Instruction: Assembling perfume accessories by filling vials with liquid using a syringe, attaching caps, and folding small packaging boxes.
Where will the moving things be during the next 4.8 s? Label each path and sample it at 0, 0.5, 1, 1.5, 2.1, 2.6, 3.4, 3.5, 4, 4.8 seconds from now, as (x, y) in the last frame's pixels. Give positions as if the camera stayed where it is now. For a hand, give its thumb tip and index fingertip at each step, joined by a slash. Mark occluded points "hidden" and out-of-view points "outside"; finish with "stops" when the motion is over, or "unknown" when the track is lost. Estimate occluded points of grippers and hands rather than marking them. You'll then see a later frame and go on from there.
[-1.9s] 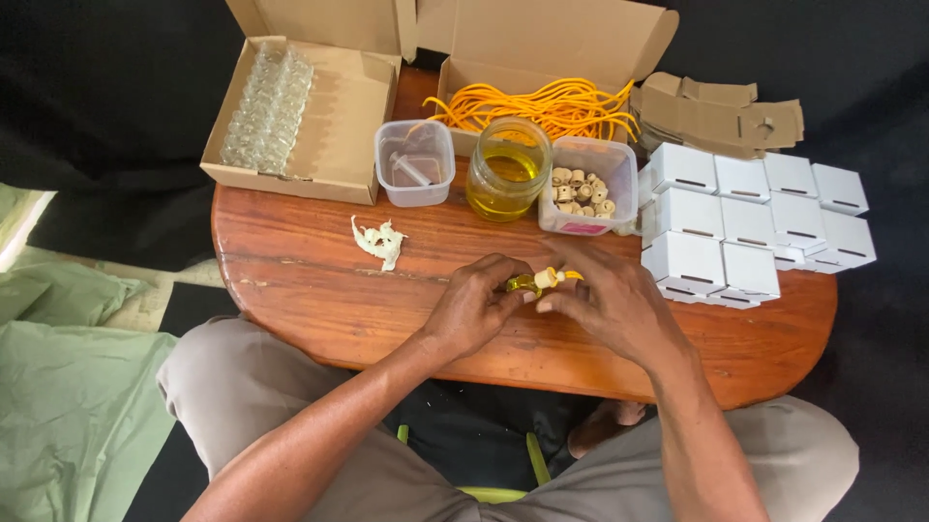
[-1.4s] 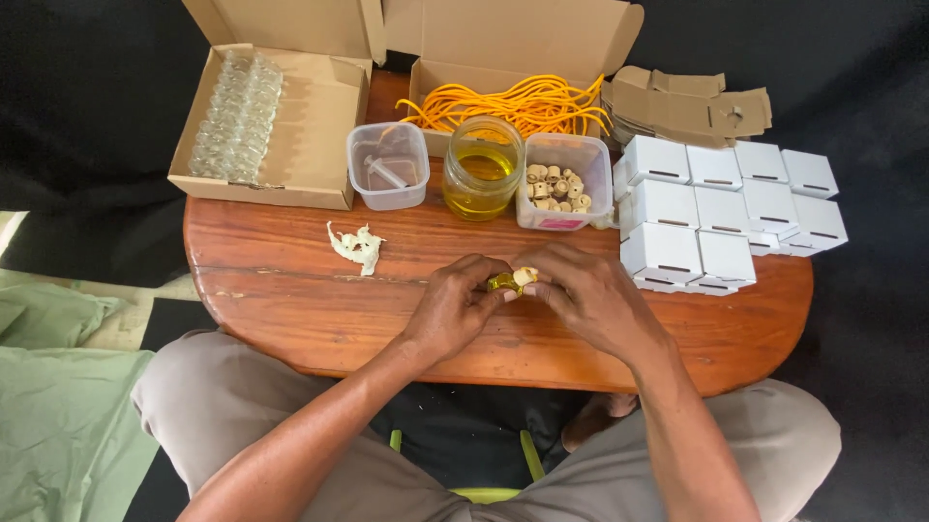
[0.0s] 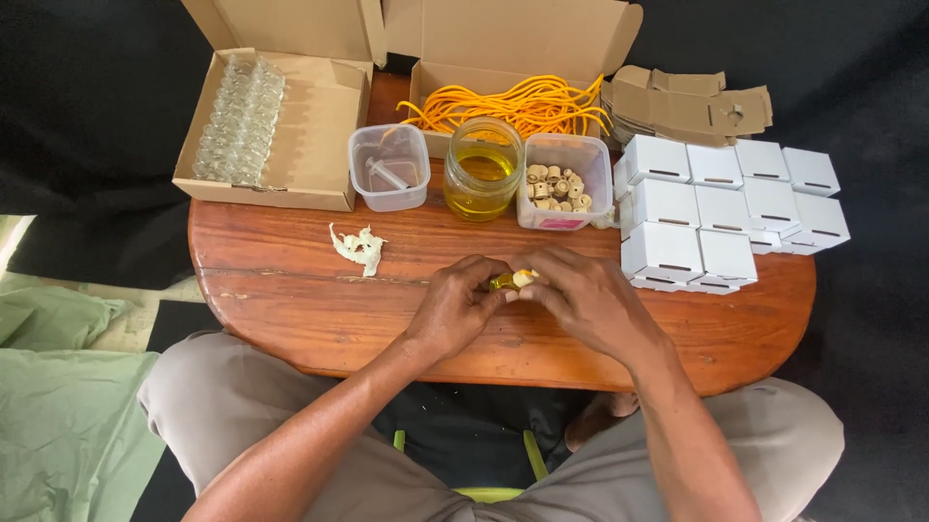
small glass vial of yellow liquid: (502, 283) (501, 283) (498, 284) (499, 299) (488, 283) (495, 286) (479, 253) (479, 249) (461, 244) (460, 232)
wooden cap with orange cord: (523, 277) (521, 278) (518, 279) (513, 288) (508, 280) (517, 280) (498, 249) (501, 243) (473, 236) (470, 226)
left hand: (511, 292)/(513, 272) (514, 295)/(514, 273) (511, 293)/(512, 275) (520, 313)/(519, 312) (514, 292)/(514, 274) (525, 294)/(528, 270) (493, 253)/(498, 241) (488, 249)/(496, 233) (483, 250)/(482, 221) (476, 237)/(460, 218)
right hand: (516, 287)/(515, 273) (520, 280)/(518, 279) (519, 282)/(532, 286) (510, 279)/(542, 303) (515, 270)/(527, 290) (534, 262)/(546, 287) (651, 227)/(645, 260) (736, 232)/(715, 229) (537, 261)/(531, 233) (750, 152)/(742, 141)

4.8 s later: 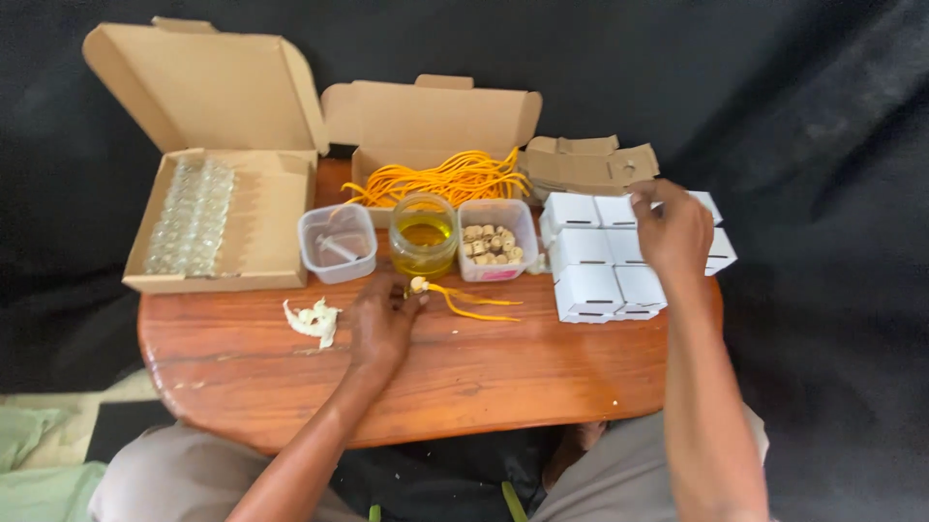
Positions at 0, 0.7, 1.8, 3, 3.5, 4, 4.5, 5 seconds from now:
small white folding box with brown interior: (592, 170) (595, 171) (611, 307) (471, 381) (470, 393) stops
left hand: (427, 296)/(410, 281) (424, 303)/(405, 281) (452, 338)/(446, 314) (459, 356)/(447, 315) (459, 350)/(453, 334) (457, 349)/(446, 325) (450, 346)/(447, 337) (445, 343)/(442, 338)
right hand: (640, 200)/(633, 192) (636, 186)/(655, 176) (692, 223)/(687, 236) (497, 336)/(488, 324) (497, 339)/(491, 324) (500, 342)/(486, 328) (497, 345)/(495, 313) (507, 344)/(497, 321)

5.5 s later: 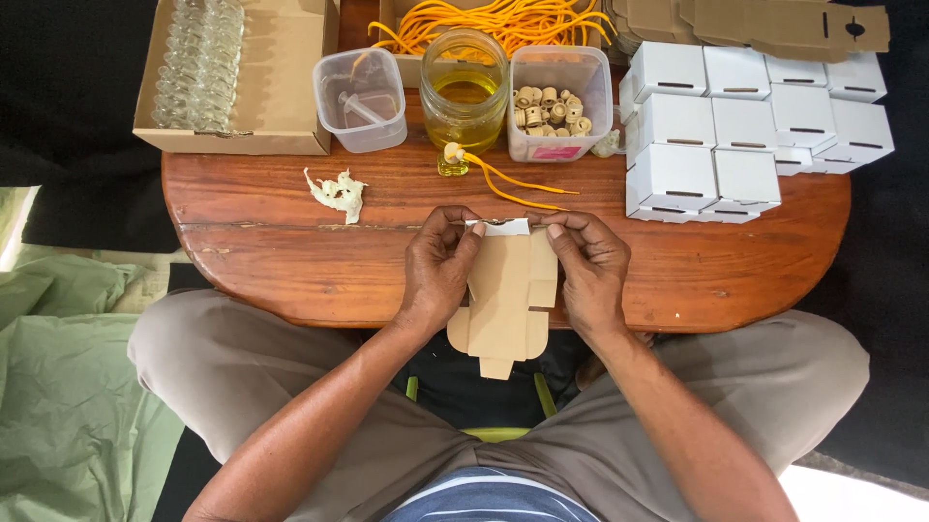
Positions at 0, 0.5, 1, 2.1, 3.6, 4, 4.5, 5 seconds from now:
small glass vial of yellow liquid: (453, 165) (453, 165) (453, 165) (453, 165) (476, 239) (470, 258) (469, 250) (460, 253)
wooden cap with orange cord: (456, 152) (456, 152) (456, 152) (456, 152) (493, 219) (471, 232) (457, 226) (457, 222)
small white folding box with brown interior: (501, 294) (503, 291) (510, 289) (530, 245) (493, 258) (482, 260) (485, 243) (476, 238)
left hand: (474, 230)/(473, 225) (484, 240)/(478, 235) (511, 256)/(501, 223) (479, 237)/(476, 210) (443, 227)/(456, 210) (446, 224)/(463, 209) (452, 222)/(452, 203) (438, 215)/(451, 200)
right hand: (552, 224)/(547, 216) (505, 263)/(529, 192) (497, 314)/(503, 201) (497, 287)/(512, 212) (492, 237)/(482, 210) (474, 247)/(471, 228) (505, 254)/(495, 220) (473, 249)/(457, 245)

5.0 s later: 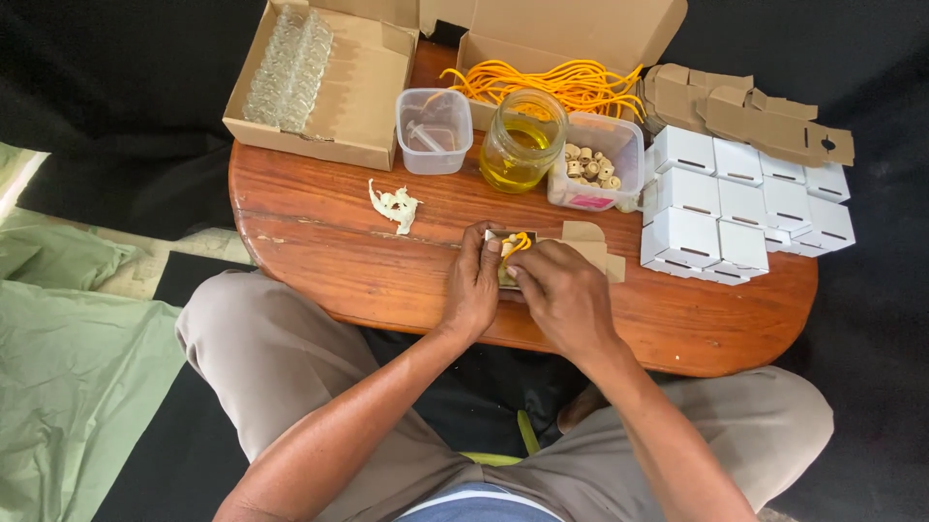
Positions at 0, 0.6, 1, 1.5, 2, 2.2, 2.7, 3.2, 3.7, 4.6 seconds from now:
small white folding box with brown interior: (523, 261) (524, 257) (522, 258) (518, 256) (520, 257) (526, 256) (526, 255) (525, 254) (542, 256) (538, 269)
left hand: (495, 236)/(503, 226) (505, 241)/(493, 223) (507, 246)/(501, 224) (494, 245)/(492, 222) (508, 244)/(496, 225) (509, 243)/(493, 225) (508, 245)/(494, 224) (510, 247)/(494, 226) (508, 246)/(492, 225) (531, 251)/(522, 226)
right hand: (520, 270)/(507, 265) (544, 289)/(532, 280) (527, 259)/(505, 253) (512, 257)/(503, 253) (528, 259)/(521, 262) (560, 245)/(539, 234) (537, 267)/(529, 246) (536, 267)/(526, 244) (584, 272)/(607, 233) (524, 310)/(553, 230)

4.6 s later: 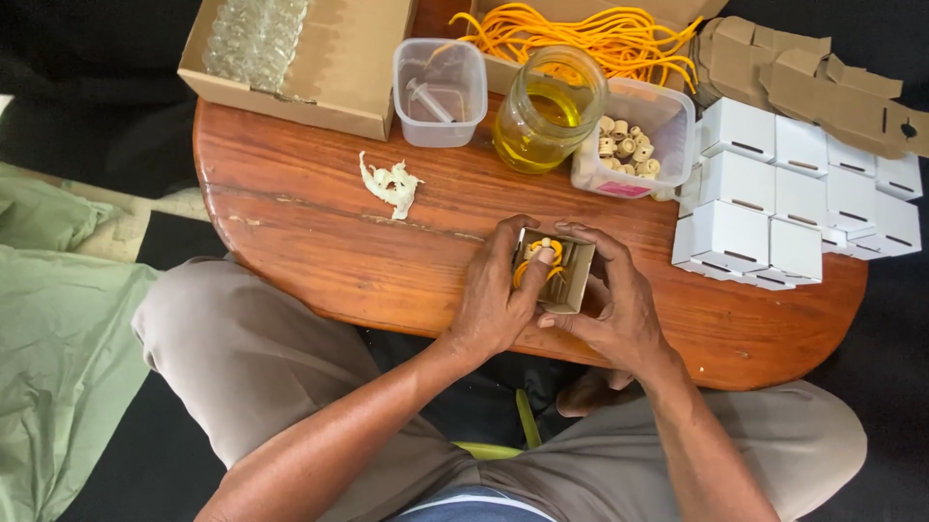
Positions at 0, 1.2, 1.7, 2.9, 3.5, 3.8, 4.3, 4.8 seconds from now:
wooden cap with orange cord: (541, 252) (541, 255) (556, 262) (528, 296) hidden hidden hidden hidden
small white folding box with brown interior: (555, 273) (562, 277) (550, 274) (539, 277) (546, 283) (565, 281) (609, 289) (711, 304)
left hand: (548, 252)/(539, 219) (549, 270)/(542, 222) (565, 277)/(556, 222) (515, 233)/(558, 244) (528, 239)/(560, 244) (579, 274)/(572, 227) (572, 260)/(571, 244) (667, 273)/(646, 246)
right hand: (535, 320)/(576, 227) (559, 314)/(595, 235) (557, 311)/(571, 236) (517, 315)/(532, 259) (512, 313)/(536, 246) (529, 304)/(567, 229) (583, 295)/(606, 218) (689, 266)/(693, 240)

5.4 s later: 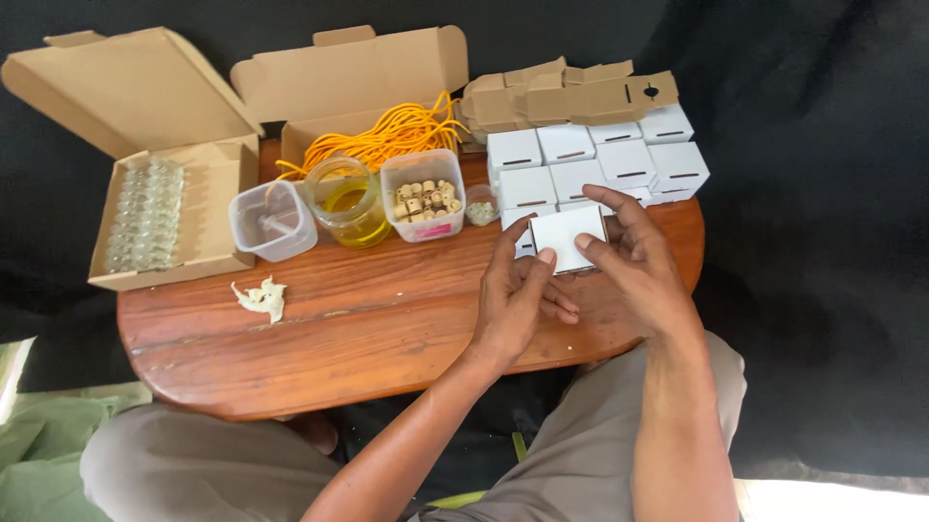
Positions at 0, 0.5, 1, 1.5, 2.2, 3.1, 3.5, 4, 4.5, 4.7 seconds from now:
small white folding box with brown interior: (568, 239) (562, 232) (510, 268) (593, 223) (638, 217) (643, 211) stops
flat brown cardboard box blank: (599, 100) (599, 100) (599, 100) (599, 100) (599, 100) (599, 100) (602, 103) (598, 54) (548, 93) (550, 87)
left hand: (546, 251)/(533, 222) (556, 269)/(535, 204) (530, 275)/(509, 250) (571, 236)/(539, 208) (546, 259)/(556, 218) (595, 251)/(600, 197) (571, 146)/(582, 126) (547, 96)/(559, 92) (516, 139)/(518, 147) (532, 160)/(540, 158)
right hand: (582, 238)/(589, 190) (558, 249)/(570, 191) (504, 301)/(503, 214) (607, 226)/(618, 191) (660, 223)/(661, 215) (674, 177)/(740, 165) (664, 172)/(740, 129) (669, 177)/(739, 135) (664, 179)/(722, 138) (666, 181)/(725, 137)

